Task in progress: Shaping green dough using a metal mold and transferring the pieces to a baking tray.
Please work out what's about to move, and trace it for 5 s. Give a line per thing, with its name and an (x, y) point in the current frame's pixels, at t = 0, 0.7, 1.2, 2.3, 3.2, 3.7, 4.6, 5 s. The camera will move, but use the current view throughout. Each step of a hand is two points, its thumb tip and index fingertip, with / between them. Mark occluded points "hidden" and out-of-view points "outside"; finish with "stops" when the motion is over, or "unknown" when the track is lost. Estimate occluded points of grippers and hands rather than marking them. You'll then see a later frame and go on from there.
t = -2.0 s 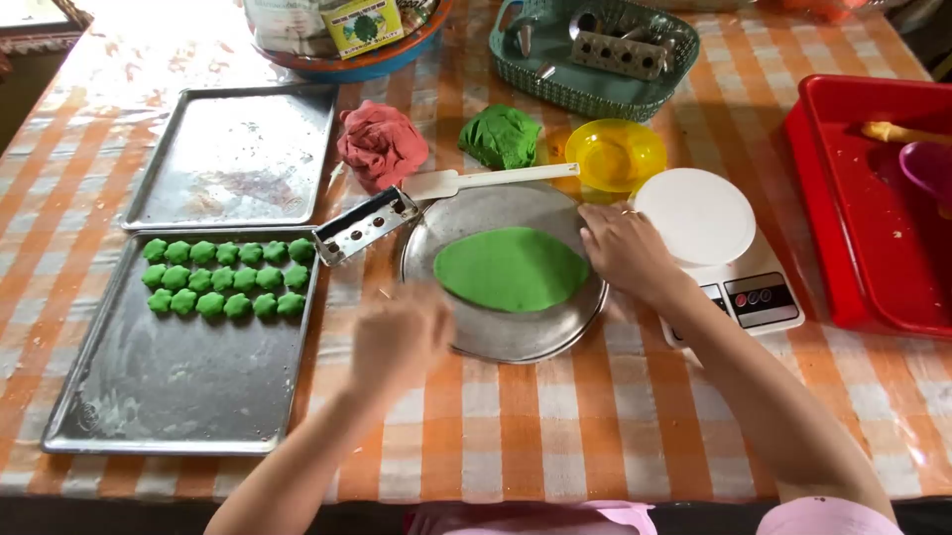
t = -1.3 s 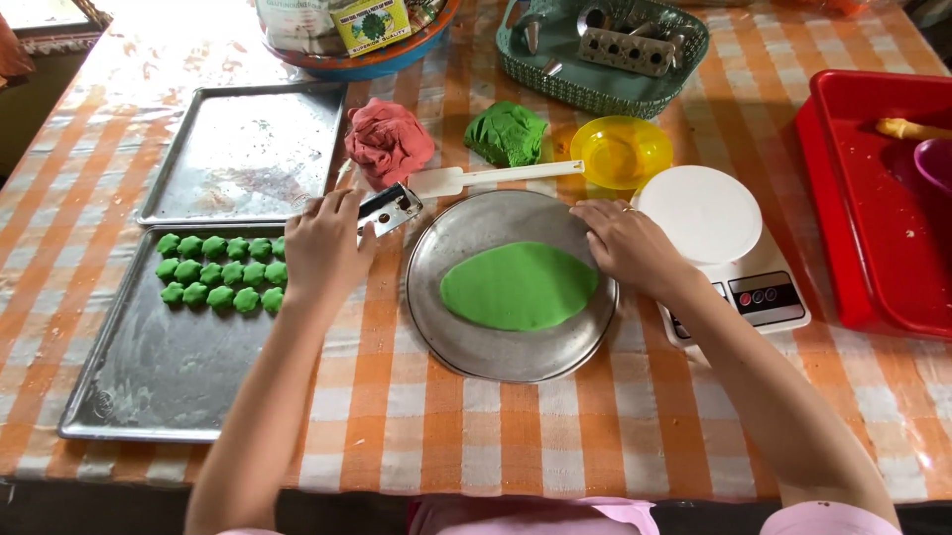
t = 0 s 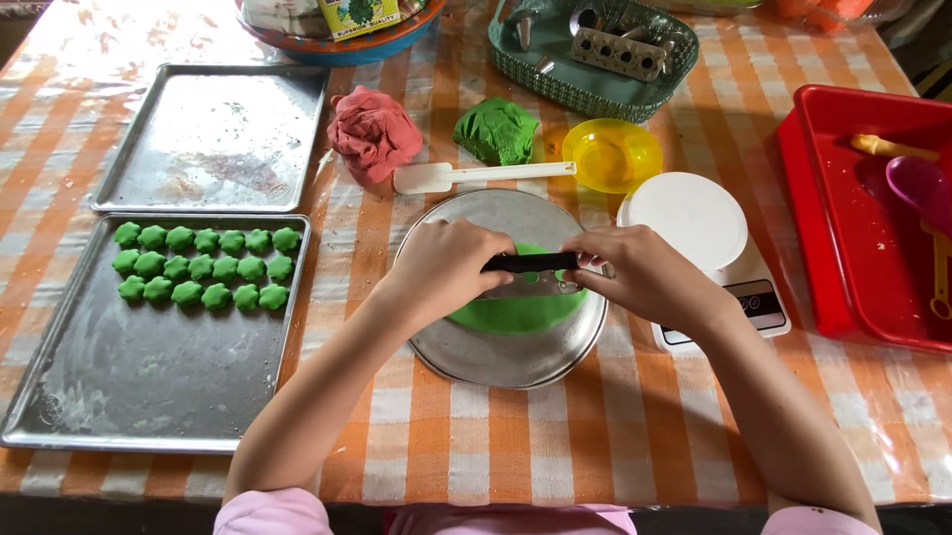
left hand: (499, 283)/(501, 260) (502, 288)/(505, 263) (510, 218)/(516, 201) (500, 220)/(498, 207) (503, 224)/(502, 222) (509, 215)/(500, 228) (509, 222)/(491, 219) (515, 232)/(497, 237)
right hand: (570, 280)/(559, 254) (570, 283)/(562, 264) (560, 201)/(552, 191) (504, 195)/(533, 245) (509, 211)/(538, 242) stops

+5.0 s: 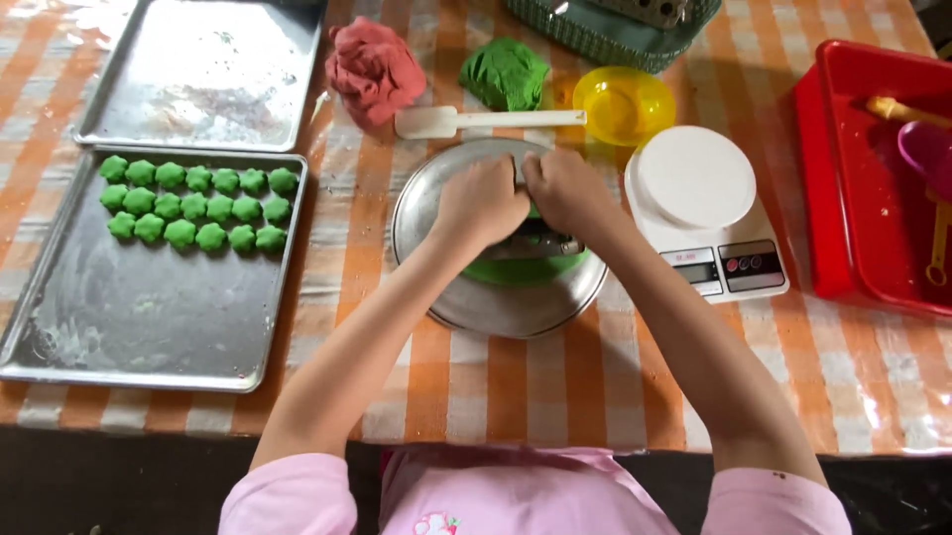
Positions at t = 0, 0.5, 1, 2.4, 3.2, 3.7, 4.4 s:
metal mold with black handle: (528, 239) (528, 237) (526, 240) (525, 237) (492, 240) stops
flat green dough sheet: (524, 269) (524, 269) (524, 269) (524, 269) (524, 269) (524, 269) (510, 252)
left hand: (526, 180)/(506, 186) (529, 182)/(507, 174) (527, 174)/(509, 185) (518, 181)/(512, 166) (440, 208)/(436, 218) (438, 204)/(445, 187) (449, 227)/(464, 178)
right hand: (522, 158)/(544, 192) (515, 155)/(544, 176) (524, 161)/(547, 189) (522, 158)/(545, 190) (479, 193)/(509, 205) (479, 198)/(513, 216) (480, 197)/(511, 217)

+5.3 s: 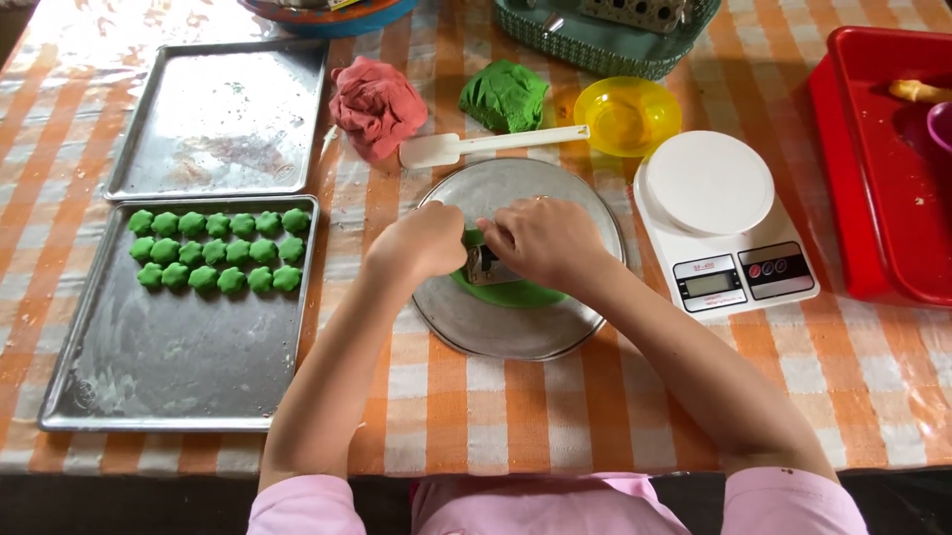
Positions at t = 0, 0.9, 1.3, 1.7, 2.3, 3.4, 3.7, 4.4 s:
metal mold with black handle: (494, 266) (488, 258) (485, 260) (483, 260) (491, 259) (517, 255) stops
flat green dough sheet: (506, 293) (508, 289) (514, 294) (486, 229) (486, 229) (513, 226) stops
small green dough strip: hidden (433, 259) (414, 255) (383, 248) (454, 156) (732, 151) (731, 167) hidden
left hand: (441, 246)/(444, 259) (427, 248)/(409, 223) (401, 234)/(384, 225) (352, 222)/(332, 219) (438, 178)/(435, 123) (413, 220)/(445, 218) (420, 233)/(450, 227) (481, 232)/(441, 237)
right hand: (480, 226)/(518, 245) (477, 224)/(513, 250) (474, 227)/(511, 250) (475, 228)/(510, 250) (467, 240)/(476, 174) (752, 144)/(752, 134) (757, 163)/(739, 146) (608, 192)/(608, 175)

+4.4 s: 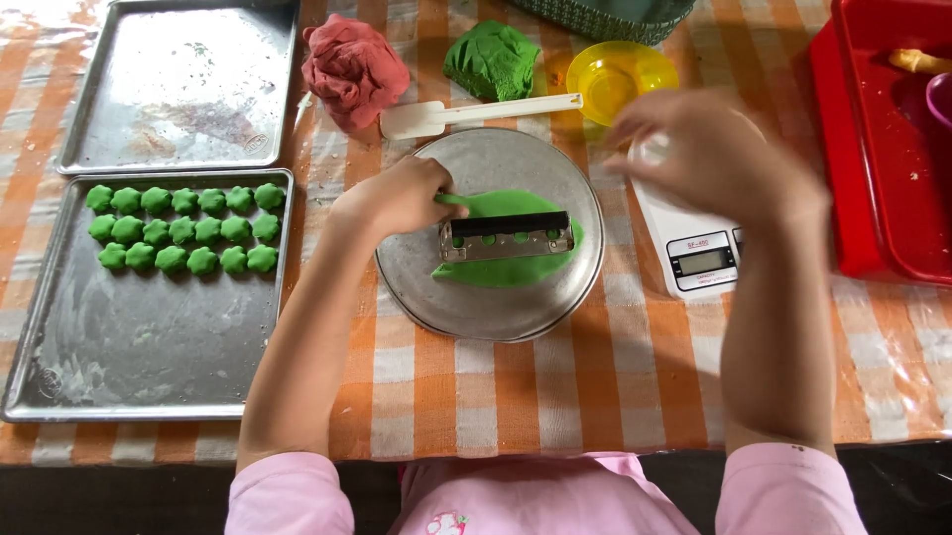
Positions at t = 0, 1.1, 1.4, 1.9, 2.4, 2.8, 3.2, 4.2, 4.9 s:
flat green dough sheet: (503, 204) (503, 190) (513, 188) (550, 173) (640, 135) (711, 97) (889, 10) (725, 145) (710, 153)
left hand: (469, 211)/(426, 217) (493, 168)/(491, 152) (510, 169)/(508, 153) (536, 190)/(538, 129) (540, 190)/(537, 125) (540, 195)/(536, 131) (536, 195)/(535, 135) (535, 192)/(534, 139) (533, 194)/(531, 144)
right hand: (604, 168)/(604, 150) (522, 198)/(529, 185) (505, 200)/(492, 181) (561, 161)/(547, 148) (674, 132)/(672, 89) (754, 74)/(788, 34) outside (744, 109)/(742, 115) (705, 126)/(708, 120)

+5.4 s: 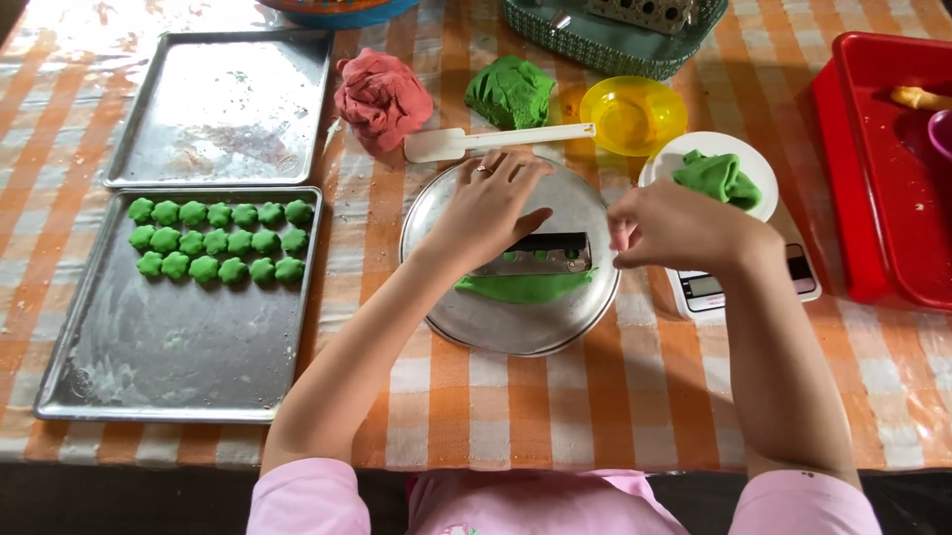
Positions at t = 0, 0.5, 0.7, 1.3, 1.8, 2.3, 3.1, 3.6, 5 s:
long green dough strip: (525, 287) (525, 287) (525, 287) (524, 286) (520, 306) (518, 311) (722, 217) (827, 142) (738, 166)
left hand: (546, 209)/(548, 173) (542, 209)/(543, 174) (544, 208)/(542, 176) (545, 208)/(545, 178) (547, 215)/(548, 183) (548, 215)/(548, 185) (553, 215)/(550, 186) (554, 216)/(551, 184) (523, 285)/(531, 246)
right hand: (609, 264)/(622, 256) (583, 293)/(587, 254) (576, 297)/(602, 255) (568, 297)/(582, 285) (534, 354)/(556, 329) (542, 351)/(544, 332) (787, 246)/(826, 236) (855, 152)/(878, 144) (563, 308)/(576, 229)

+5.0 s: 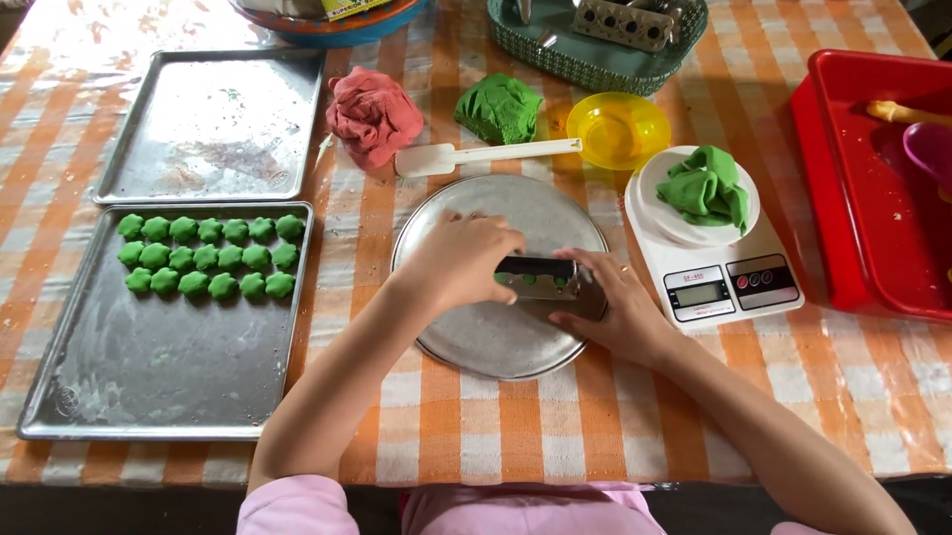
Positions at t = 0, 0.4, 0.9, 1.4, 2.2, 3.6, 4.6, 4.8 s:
left hand: (510, 299)/(518, 260) (482, 306)/(474, 259) (478, 302)/(469, 282) (482, 301)/(469, 281) (481, 302)/(474, 276) stops
right hand: (550, 321)/(561, 243) (560, 309)/(547, 263) stops

